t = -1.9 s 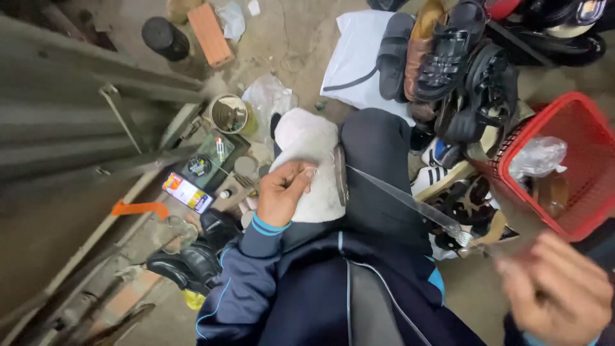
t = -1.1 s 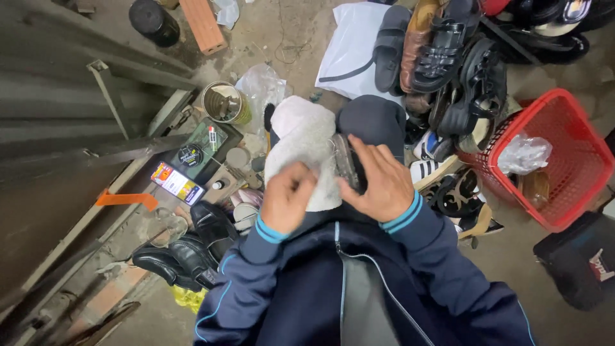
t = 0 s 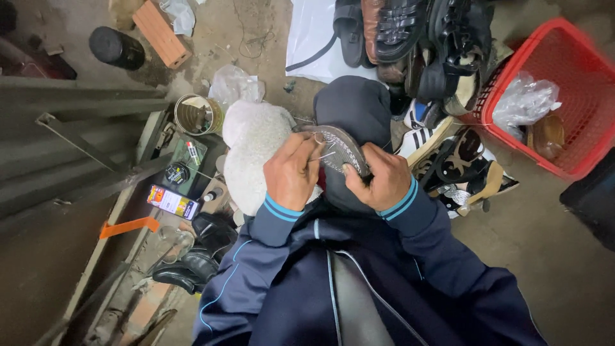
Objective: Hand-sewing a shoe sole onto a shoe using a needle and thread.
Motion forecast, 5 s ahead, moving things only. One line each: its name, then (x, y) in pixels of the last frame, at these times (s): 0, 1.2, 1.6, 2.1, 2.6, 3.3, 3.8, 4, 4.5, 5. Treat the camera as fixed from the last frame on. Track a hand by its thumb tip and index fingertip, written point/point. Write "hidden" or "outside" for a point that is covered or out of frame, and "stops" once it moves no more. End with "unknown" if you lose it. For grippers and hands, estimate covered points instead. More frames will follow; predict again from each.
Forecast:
grey-soled shoe with white stitching: (336, 149) (306, 165) (306, 165) (306, 165) (325, 155) (342, 148) (343, 146) (343, 146) (345, 149) (323, 150)
sewing awl needle: (315, 146) (250, 195) (272, 187) (298, 177) (320, 177) (325, 152) (350, 150) (351, 151) (343, 153) (317, 150)
white thread: (326, 154) (329, 164) (331, 151) (331, 163) (335, 183) (340, 148) stops
left hand: (321, 144)/(321, 141) (252, 195)/(260, 200) (269, 177)/(263, 156) (305, 174)/(309, 164) (324, 170)/(331, 159) (313, 175)/(320, 155) (328, 176)/(344, 160) (328, 176)/(346, 161) (319, 176)/(337, 165) (293, 166)/(314, 156)
right hand: (349, 165)/(361, 167) (345, 177)/(356, 182) (351, 159)/(350, 133) (372, 168)/(373, 185) (336, 191)/(374, 186) (371, 158)/(384, 162) (371, 157)/(381, 164) (369, 157)/(383, 165) (360, 169)/(378, 173) (323, 171)/(337, 166)

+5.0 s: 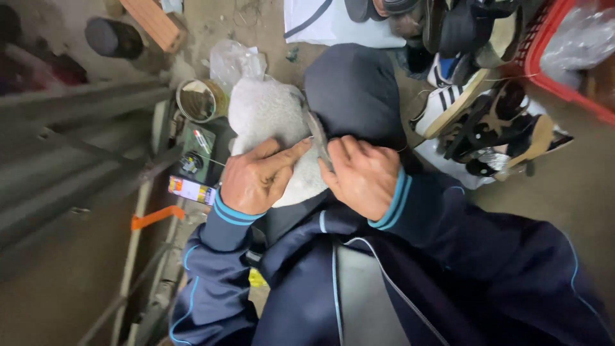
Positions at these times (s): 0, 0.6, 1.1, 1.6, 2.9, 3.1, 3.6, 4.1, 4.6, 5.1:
grey-soled shoe with white stitching: (318, 137) (311, 153) (311, 153) (315, 158) (324, 139) (324, 138) (324, 133) (331, 135) (322, 139) (314, 161)
sewing awl needle: (311, 138) (308, 142) (311, 144) (278, 168) (301, 160) (312, 152) (313, 166) (315, 150) (293, 164) (246, 203)
white thread: (401, 149) (342, 130) (321, 148) (322, 152) (316, 139) (320, 140) (321, 147) (327, 137) (309, 145) (361, 147)
left hand: (286, 160)/(308, 146) (276, 163)/(288, 148) (292, 153)/(296, 159) (292, 172)/(265, 174) (306, 166)/(303, 158) (316, 151)/(315, 145) (322, 170)/(315, 194) (323, 150)/(321, 147) (300, 164)/(302, 162) (259, 199)/(258, 213)
right hand: (321, 161)/(336, 155) (373, 110)/(381, 103) (333, 157)/(319, 153) (336, 150)/(318, 123) (341, 163)/(359, 159) (342, 158)/(361, 160) (338, 148)/(365, 158) (342, 146)/(372, 163) (332, 159)/(371, 170) (436, 114)/(447, 110)

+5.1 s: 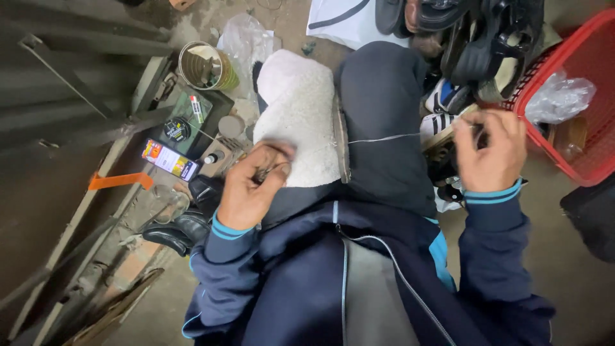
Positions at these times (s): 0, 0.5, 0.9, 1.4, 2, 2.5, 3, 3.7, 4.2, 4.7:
grey-soled shoe with white stitching: (342, 142) (342, 142) (342, 142) (352, 134) (366, 134) (393, 135) (392, 131) (392, 131) (389, 137) (378, 135)
sewing awl needle: (270, 167) (316, 157) (331, 163) (338, 158) (363, 155) (355, 134) (412, 129) (415, 131) (392, 136) (379, 130)
white thread: (386, 138) (364, 144) (365, 151) (355, 152) (373, 155) (402, 127) stops
left hand: (283, 166)/(281, 180) (318, 154)/(321, 148) (330, 166)/(337, 149) (344, 157)/(349, 137) (370, 158)/(377, 148) (339, 159)/(352, 136) (388, 152)/(405, 138) (386, 153)/(408, 142) (353, 153)/(380, 142) (349, 142)/(374, 137)
right hand: (459, 122)/(468, 120) (388, 141)/(388, 151) (360, 185)/(367, 145) (359, 176)/(382, 169) (390, 164)/(407, 188) (429, 143)/(437, 153) (420, 145)/(428, 152) (421, 143)/(428, 152) (401, 152)/(417, 156) (380, 152)/(397, 149)

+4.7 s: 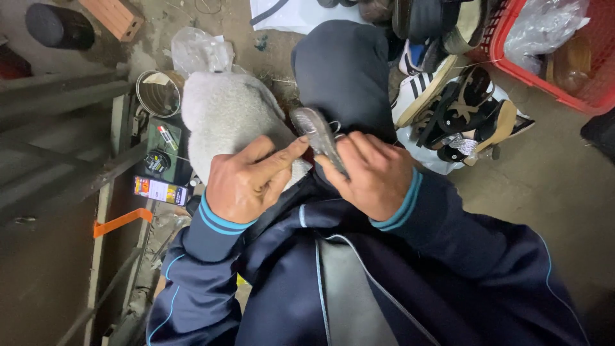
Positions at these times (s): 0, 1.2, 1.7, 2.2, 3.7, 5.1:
grey-soled shoe with white stitching: (318, 137) (283, 149) (282, 154) (271, 161) (311, 136) (293, 146)
sewing awl needle: (309, 137) (286, 136) (257, 161) (226, 189) (295, 147) (282, 171)
white thread: (335, 125) (293, 160) (288, 144) (299, 170) (305, 143) (292, 170)
left hand: (282, 158)/(305, 146) (264, 151)/(266, 151) (272, 166)/(239, 165) (241, 174)/(238, 196) (292, 142)/(300, 133) (281, 159)/(289, 148)
right hand: (323, 155)/(340, 148) (314, 170)/(299, 177) (301, 145)/(282, 121) (321, 187)/(304, 186) (327, 149)/(347, 156) (306, 174)/(341, 180)

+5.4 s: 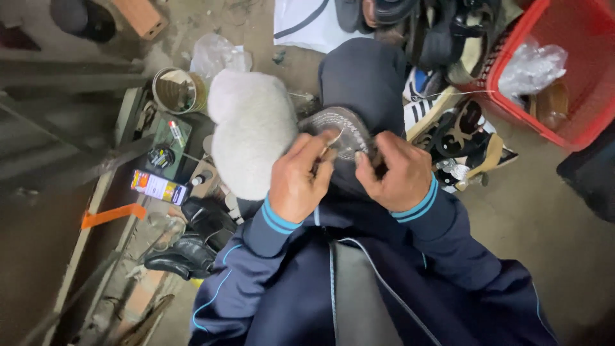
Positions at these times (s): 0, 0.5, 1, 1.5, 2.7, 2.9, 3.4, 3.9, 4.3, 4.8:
grey-soled shoe with white stitching: (339, 132) (356, 127) (357, 126) (358, 126) (315, 142) stops
sewing awl needle: (330, 143) (363, 129) (368, 124) (361, 124) (314, 130) stops
white thread: (336, 137) (370, 122) (370, 122) (370, 122) (337, 113) (331, 134) (345, 123) (338, 137) (331, 148) (333, 149)
left hand: (329, 151)/(335, 137) (338, 155)/(357, 134) (343, 146)/(362, 130) (332, 149)/(357, 133) (294, 143)/(296, 142) (292, 140)/(294, 145) stops
right hand: (362, 151)/(378, 166) (391, 137)/(392, 141) (388, 139)/(391, 141) (373, 142)/(388, 137) (331, 132)/(331, 112) (339, 140)/(341, 140) (335, 132)/(339, 105) (332, 154)/(327, 117) (339, 160)/(332, 160) (339, 157)/(331, 158)

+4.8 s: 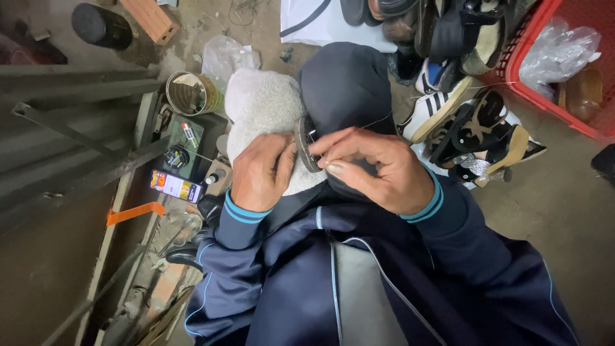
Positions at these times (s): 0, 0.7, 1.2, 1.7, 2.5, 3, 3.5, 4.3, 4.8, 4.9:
sewing awl needle: (310, 133) (312, 133) (313, 133) (313, 133) (312, 134) (291, 146) (288, 147) (237, 160) (279, 153) (283, 158)
white thread: (318, 156) (324, 143) (320, 137) (321, 136) (318, 139) (317, 139) (319, 138) (318, 145) (321, 155) (324, 162)
left hand: (292, 142)/(294, 150) (295, 142)/(292, 153) (297, 143)/(293, 152) (297, 144)/(294, 150) (294, 143)/(294, 146) (298, 148)/(291, 146) (302, 146)/(274, 167) (253, 151)/(241, 175) (290, 155)/(277, 154) (295, 157)/(284, 139)
right hand: (328, 162)/(321, 163) (324, 143)/(311, 134) (325, 139)/(315, 128) (324, 140)/(315, 127) (324, 144)/(311, 122) (325, 145)/(311, 124) (328, 142)/(315, 122) (323, 157)/(318, 137) (332, 167)/(335, 173) (332, 182)/(337, 185)

